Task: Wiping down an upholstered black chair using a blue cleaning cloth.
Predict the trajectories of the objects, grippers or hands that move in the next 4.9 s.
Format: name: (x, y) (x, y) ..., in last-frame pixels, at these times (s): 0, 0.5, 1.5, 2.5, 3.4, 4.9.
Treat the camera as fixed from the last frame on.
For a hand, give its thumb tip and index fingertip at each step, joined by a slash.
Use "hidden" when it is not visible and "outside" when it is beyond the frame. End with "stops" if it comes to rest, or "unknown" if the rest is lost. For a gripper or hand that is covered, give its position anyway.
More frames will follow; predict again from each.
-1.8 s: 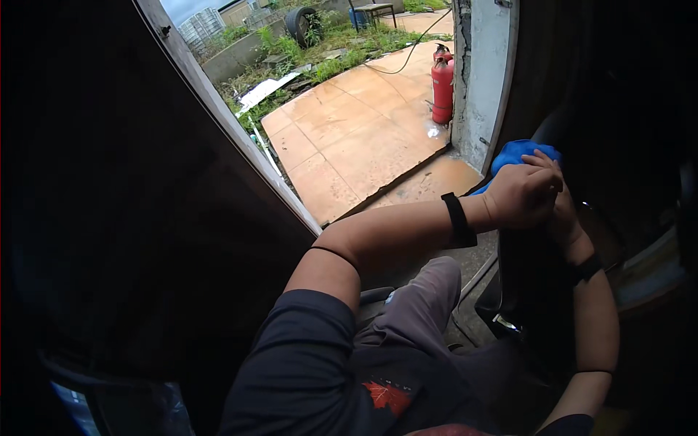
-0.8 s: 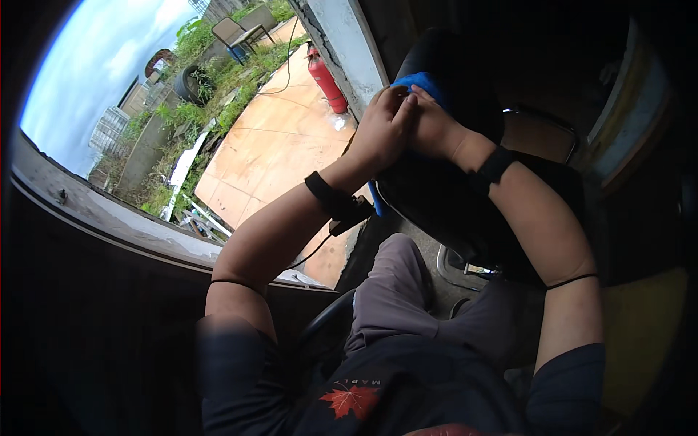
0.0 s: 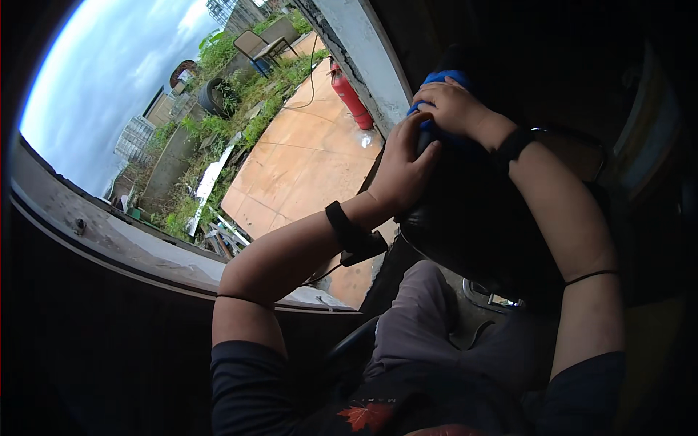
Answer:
blue cleaning cloth: (442, 83) (454, 74) (445, 79) (437, 109) (437, 68) (433, 102)
left hand: (436, 146)/(426, 113) (445, 153)/(424, 120) (445, 155)/(424, 117) (447, 151)/(420, 109) (443, 152)/(419, 121) (450, 151)/(409, 102)
right hand: (419, 108)/(415, 101) (443, 62)/(444, 61) (442, 62)/(444, 68) (433, 131)/(429, 126) (439, 44)/(444, 50) (426, 126)/(420, 126)

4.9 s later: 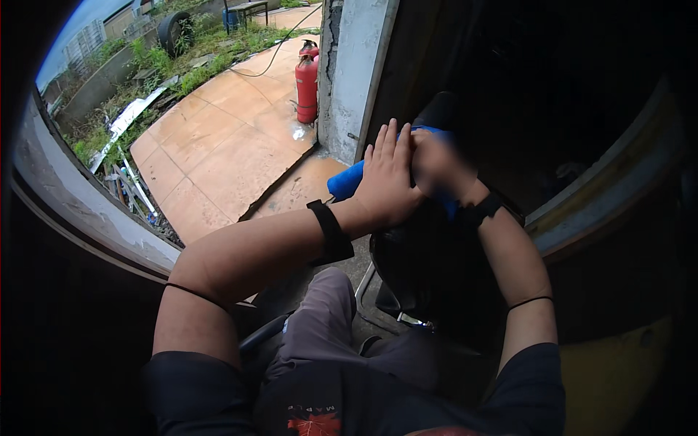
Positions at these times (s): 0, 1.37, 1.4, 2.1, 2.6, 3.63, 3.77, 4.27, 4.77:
blue cleaning cloth: (420, 133) (432, 134) (432, 137) (379, 160) (429, 158) (425, 238) (423, 226) (373, 139) (404, 229)
black upholstered chair with chrome frame: (436, 256) (436, 256) (436, 256) (436, 256) (436, 256) (436, 256) (468, 258) (451, 230) (450, 229)
left hand: (421, 181)/(402, 125) (437, 182)/(419, 126) (438, 182)/(420, 126) (441, 188)/(442, 145) (437, 184)/(431, 134) (428, 237)/(427, 223) (423, 210)/(419, 195) (424, 139)/(410, 129) (407, 233)/(399, 237)
right hand: (404, 150)/(397, 148) (402, 143)/(400, 140) (400, 148)/(398, 143) (401, 180)/(394, 164) (383, 181)/(376, 161) (473, 345)/(482, 327) (468, 345)/(482, 331) (429, 274)/(447, 279) (440, 275)/(442, 283)

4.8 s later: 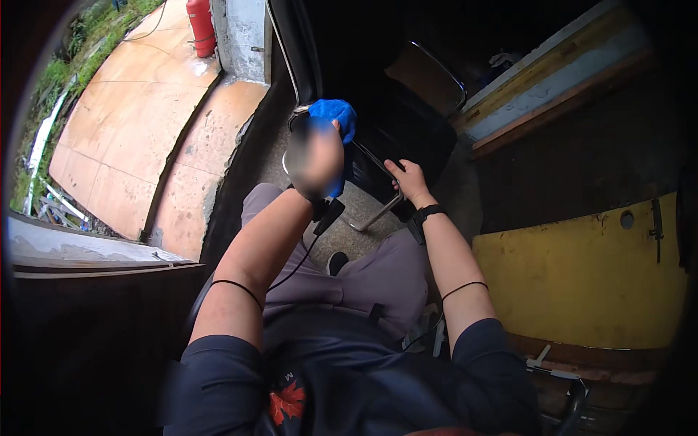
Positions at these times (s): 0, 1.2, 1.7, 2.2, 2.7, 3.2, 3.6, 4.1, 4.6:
blue cleaning cloth: (333, 118) (304, 92) (281, 121) (310, 119) (296, 129) (296, 108) (304, 109) stops
black upholstered chair with chrome frame: (387, 104) (369, 122) (370, 104) stops
left hand: (336, 120)/(329, 129) (307, 89)/(290, 91) (339, 138)/(333, 129) (322, 119)/(310, 113) (324, 125)/(306, 101) (324, 124)/(307, 103) (325, 132)/(318, 107) (321, 137)/(308, 107) (325, 139)/(316, 118)
right hand: (386, 162)/(391, 171) (315, 172)/(317, 184) (337, 136)/(345, 125) (324, 103)/(323, 103) (293, 86)/(292, 83) (304, 93)/(300, 88) (311, 101)/(312, 90) (291, 93)/(294, 95) (308, 107)/(303, 106)

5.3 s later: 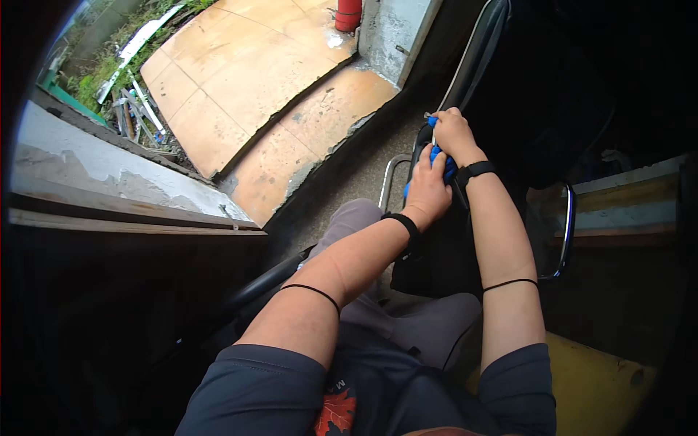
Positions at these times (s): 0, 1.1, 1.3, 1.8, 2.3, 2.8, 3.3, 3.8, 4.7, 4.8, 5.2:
blue cleaning cloth: (440, 156) (438, 162) (450, 167) (440, 144) (452, 159) (452, 173) (451, 162) (442, 168) (451, 176) (443, 171) (450, 167)
left hand: (447, 184)/(447, 153) (450, 180)/(431, 139) (462, 184)/(436, 142) (461, 179)/(428, 139) (448, 185)/(435, 142) (453, 180)/(438, 141) (452, 185)/(434, 139) (455, 179)/(430, 139) (460, 180)/(438, 141) (455, 180)/(431, 138) (447, 184)/(434, 141)
right hand: (443, 120)/(437, 115) (442, 123)/(439, 121) (448, 129)/(446, 124) (435, 151)/(434, 150) (455, 123)/(452, 119) (460, 161)/(457, 158) (454, 124)/(452, 120) (445, 154)/(444, 151) (456, 163)/(454, 158) (449, 160)/(448, 156) (455, 134)/(458, 130)

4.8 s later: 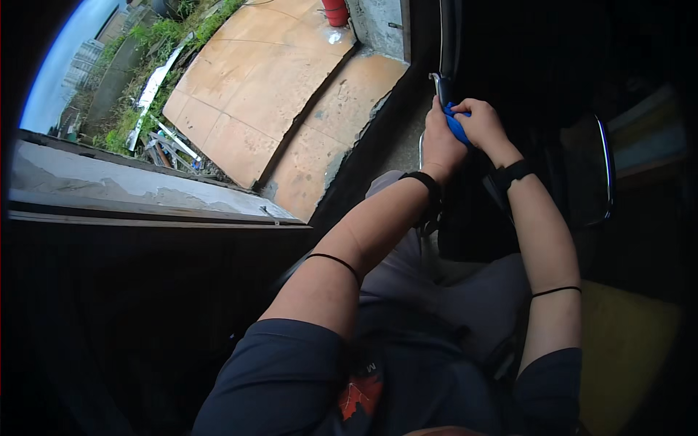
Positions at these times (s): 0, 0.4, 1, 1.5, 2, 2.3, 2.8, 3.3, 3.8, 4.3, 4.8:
blue cleaning cloth: (455, 125) (461, 120) (458, 120) (457, 123) (460, 119) (459, 119) (461, 124) (463, 124) (453, 122) (463, 120) (471, 129)
right hand: (458, 113)/(457, 110) (458, 87)/(461, 83) (457, 100)/(459, 98) (443, 91)/(440, 89) (448, 94)/(444, 90) (444, 86)/(441, 81) (458, 108)/(455, 103) (460, 101)/(462, 101) (451, 102)/(456, 99) (455, 97)/(456, 94) (479, 124)/(492, 105)

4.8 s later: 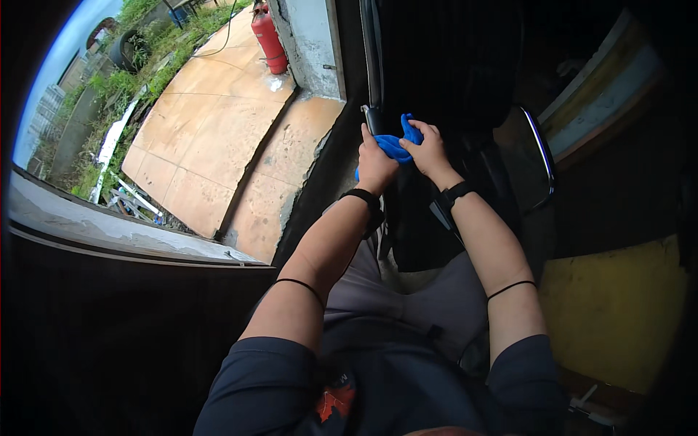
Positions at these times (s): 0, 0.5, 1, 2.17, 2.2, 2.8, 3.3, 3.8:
blue cleaning cloth: (396, 145) (379, 126) (375, 109) (381, 137) (385, 138) (382, 139) (381, 129) (386, 114)
left hand: (396, 154)/(359, 124) (383, 135)/(363, 128) (377, 113)/(358, 107) (388, 151)/(355, 123) (389, 150)/(357, 122) (388, 151)/(356, 124) (386, 140)/(358, 110) (393, 121)/(370, 95)
right hand: (402, 139)/(411, 120) (383, 131)/(385, 116) (378, 109)/(382, 104) (463, 134)/(473, 115) (488, 135)/(501, 118) (543, 185)/(553, 177) (544, 211)/(559, 203) (542, 218)/(558, 214)

